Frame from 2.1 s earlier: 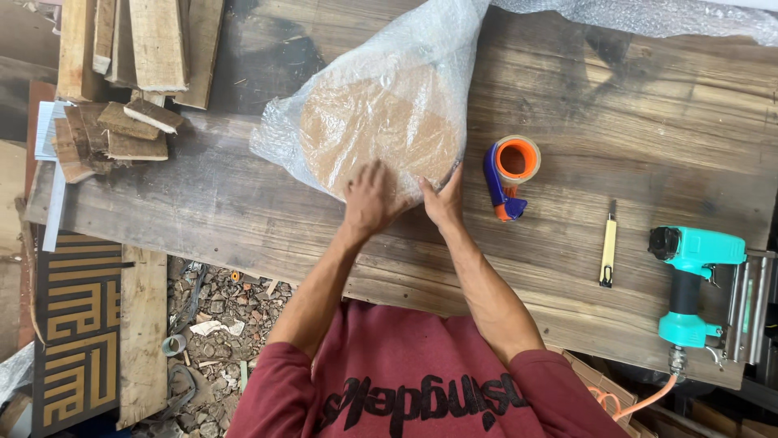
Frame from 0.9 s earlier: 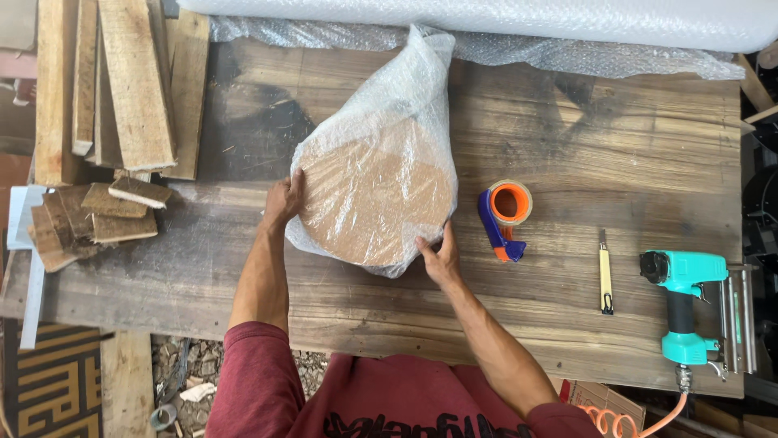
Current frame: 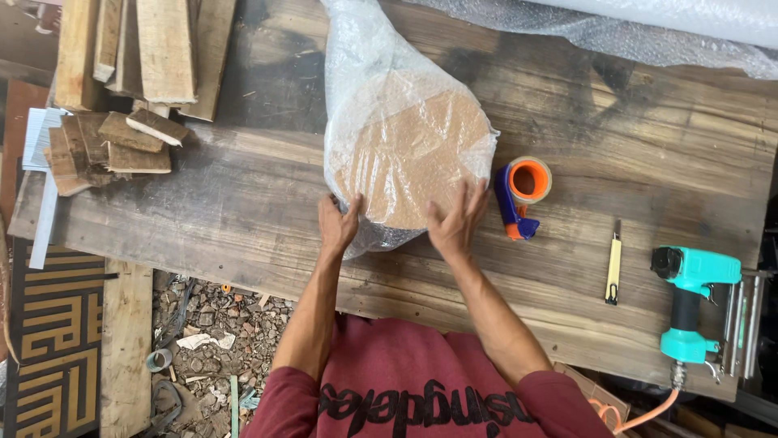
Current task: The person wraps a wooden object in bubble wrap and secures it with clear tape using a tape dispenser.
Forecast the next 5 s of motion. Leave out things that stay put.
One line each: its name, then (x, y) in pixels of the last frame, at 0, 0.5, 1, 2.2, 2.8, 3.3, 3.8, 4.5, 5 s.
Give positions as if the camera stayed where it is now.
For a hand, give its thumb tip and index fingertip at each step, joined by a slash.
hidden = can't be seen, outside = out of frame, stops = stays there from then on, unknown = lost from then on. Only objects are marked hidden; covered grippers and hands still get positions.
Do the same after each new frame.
bubble-wrapped round wooden object: (407, 142) (430, 135) (450, 133) (454, 137) (452, 136) (450, 132) (454, 128) (462, 130) (455, 129)
blue and orange tape dispenser: (521, 195) (521, 195) (521, 195) (521, 195) (521, 195) (521, 195) (521, 195) (585, 189) (556, 213)
left hand: (365, 198)/(343, 203) (410, 199)/(390, 215) (443, 217)/(436, 230) (413, 248)/(411, 262) (433, 211)/(429, 196) (433, 216)/(458, 185) (433, 224)/(442, 204) (443, 216)/(450, 192) (439, 212)/(446, 191)
right hand: (425, 201)/(463, 176) (459, 194)/(482, 164) (484, 188)/(508, 165) (418, 260)/(424, 222) (429, 244)/(429, 229) (433, 237)/(433, 233) (442, 211)/(446, 212) (523, 194)/(556, 169) (514, 234)/(527, 224)

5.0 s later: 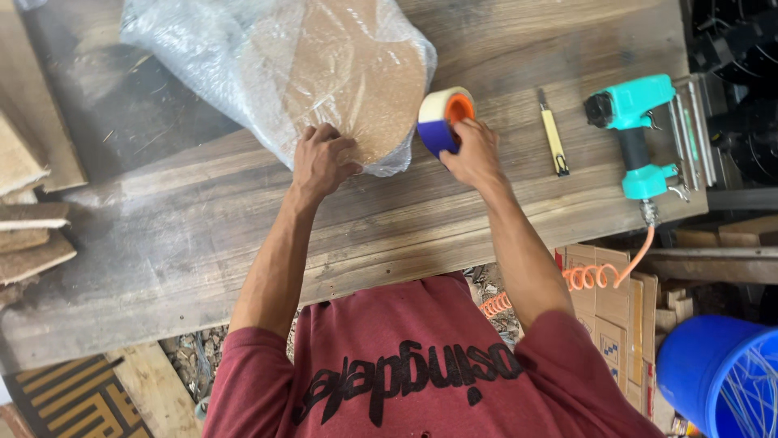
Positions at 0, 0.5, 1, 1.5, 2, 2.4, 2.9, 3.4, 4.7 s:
blue and orange tape dispenser: (445, 120) (345, 203) (359, 235) (355, 217) (340, 175) (337, 165) (333, 162) (333, 162) (318, 46)
left hand: (357, 168)/(353, 144) (350, 162)/(351, 152) (358, 170)/(351, 150) (357, 167)/(349, 149) (331, 187)/(336, 166) (345, 194)/(330, 150) (330, 171)/(333, 153) (338, 172)/(335, 151) (381, 148)/(349, 115)
right hand: (441, 155)/(449, 139) (368, 236)/(369, 221) (371, 251)/(373, 248) (369, 230)/(370, 233) (345, 204)/(353, 196) (342, 199)/(346, 190) (334, 198)/(338, 182) (334, 208)/(337, 180) (303, 32)/(317, 16)

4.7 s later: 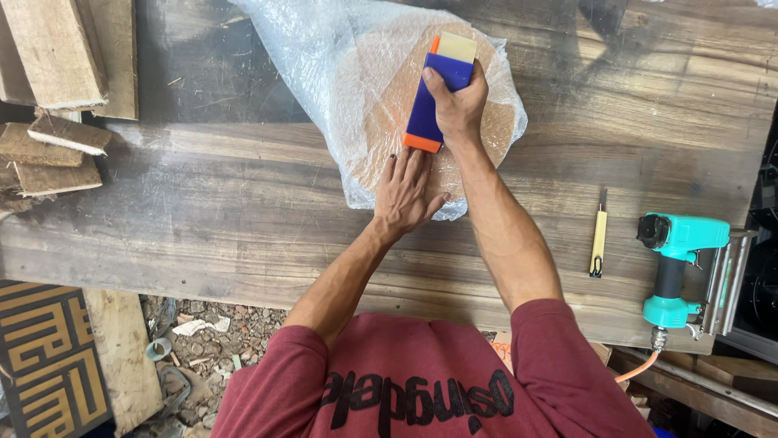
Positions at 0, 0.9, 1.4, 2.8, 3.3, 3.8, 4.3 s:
bubble-wrapped round wooden object: (416, 107) (412, 113) (414, 114) (414, 131) (408, 122) (413, 109) (415, 100)
blue and orange tape dispenser: (439, 89) outside outside outside (540, 108) (538, 188) (529, 212)
left hand: (449, 196)/(429, 152) (462, 193)/(430, 134) (477, 123)/(444, 65) (486, 79)/(456, 12) (483, 66)/(469, 18) (427, 164)/(416, 128) (359, 137)/(340, 150)
right hand: (428, 69)/(445, 55) outside outside outside (506, 114)/(537, 100) (503, 179)/(532, 172) (445, 201)/(481, 189)

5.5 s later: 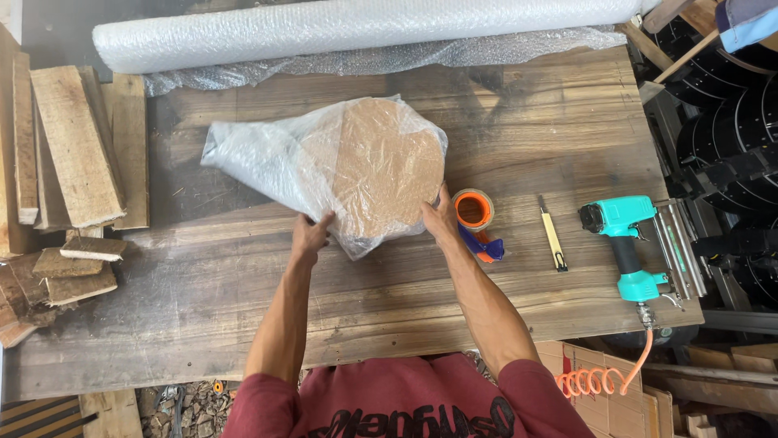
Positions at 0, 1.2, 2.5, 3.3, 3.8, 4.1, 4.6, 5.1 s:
bubble-wrapped round wooden object: (362, 168) (344, 181) (344, 181) (347, 179) (347, 183) (350, 182) (346, 176) (344, 176)
blue and orange tape dispenser: (477, 223) (471, 230) (407, 198) (393, 207) (386, 149) (380, 134) (367, 130) (367, 109)
left hand: (335, 211)/(319, 219) (435, 270)/(429, 266) (392, 319)/(392, 314) (380, 258)/(383, 262) (366, 253)/(357, 250) (367, 242)/(362, 245) (411, 236)/(384, 194) (412, 237)/(382, 195)
right hand: (418, 206)/(441, 182) (459, 230)/(470, 225) (398, 203)/(411, 181) (384, 232)/(404, 207) (376, 157)/(394, 134) (370, 134)/(388, 117) (354, 137)/(374, 125) (355, 112)/(374, 100)

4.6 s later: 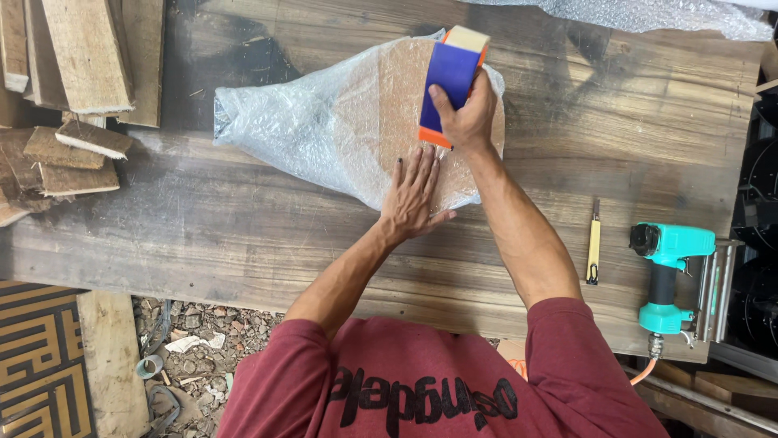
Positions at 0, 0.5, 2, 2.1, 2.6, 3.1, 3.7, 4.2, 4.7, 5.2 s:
bubble-wrapped round wooden object: (395, 122) (393, 119) (403, 118) (406, 114) (410, 118) (410, 119) (412, 122) (412, 116) (422, 116) (416, 119)
blue and orange tape dispenser: (451, 83) (457, 52) (522, 143) (531, 158) (531, 176) (533, 190) stops
left hand: (457, 214)/(437, 158) (457, 216)/(435, 158) (471, 167)/(446, 120) (462, 171)/(441, 132) (401, 168)/(385, 134) (361, 129)/(334, 98) (370, 144)/(336, 114) (403, 177)/(366, 143) (377, 154)/(361, 113) (393, 152)/(363, 120)
right hand: (432, 87)/(456, 75) (440, 53)/(465, 40) (497, 137)/(520, 123) (507, 149)/(531, 138) (502, 185)/(525, 172) (438, 203)/(469, 204) (466, 169)/(503, 167) (463, 172)/(483, 167) (405, 226)/(428, 213) (471, 205)/(495, 186)

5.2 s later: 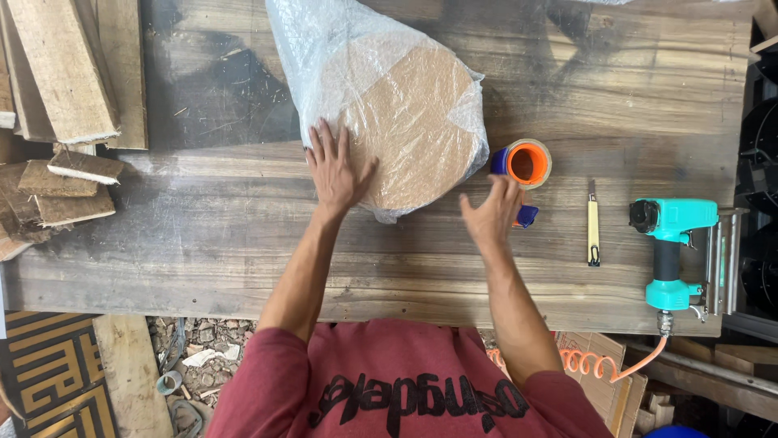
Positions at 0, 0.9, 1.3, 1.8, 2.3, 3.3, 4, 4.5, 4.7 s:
bubble-wrapped round wooden object: (393, 118) (365, 155) (365, 155) (365, 155) (365, 143) (360, 132) (357, 108) (356, 82) (351, 58)
blue and orange tape dispenser: (521, 174) (445, 217) (421, 218) (409, 160) (406, 171) (398, 111) (394, 101) outside outside
left hand: (377, 152)/(345, 123) (429, 271)/(421, 233) (397, 264)/(406, 260) (380, 257)/(389, 251) (383, 213)/(391, 213) (411, 216)/(393, 179) (417, 222)/(392, 179) (417, 222)/(392, 180) (425, 191)/(394, 158)
right hand: (462, 198)/(484, 178) (456, 199)/(461, 208) (431, 183)/(433, 199) (404, 157)/(416, 139) (393, 185)/(408, 159) (384, 90)/(394, 88) (378, 63)/(390, 69) outside outside

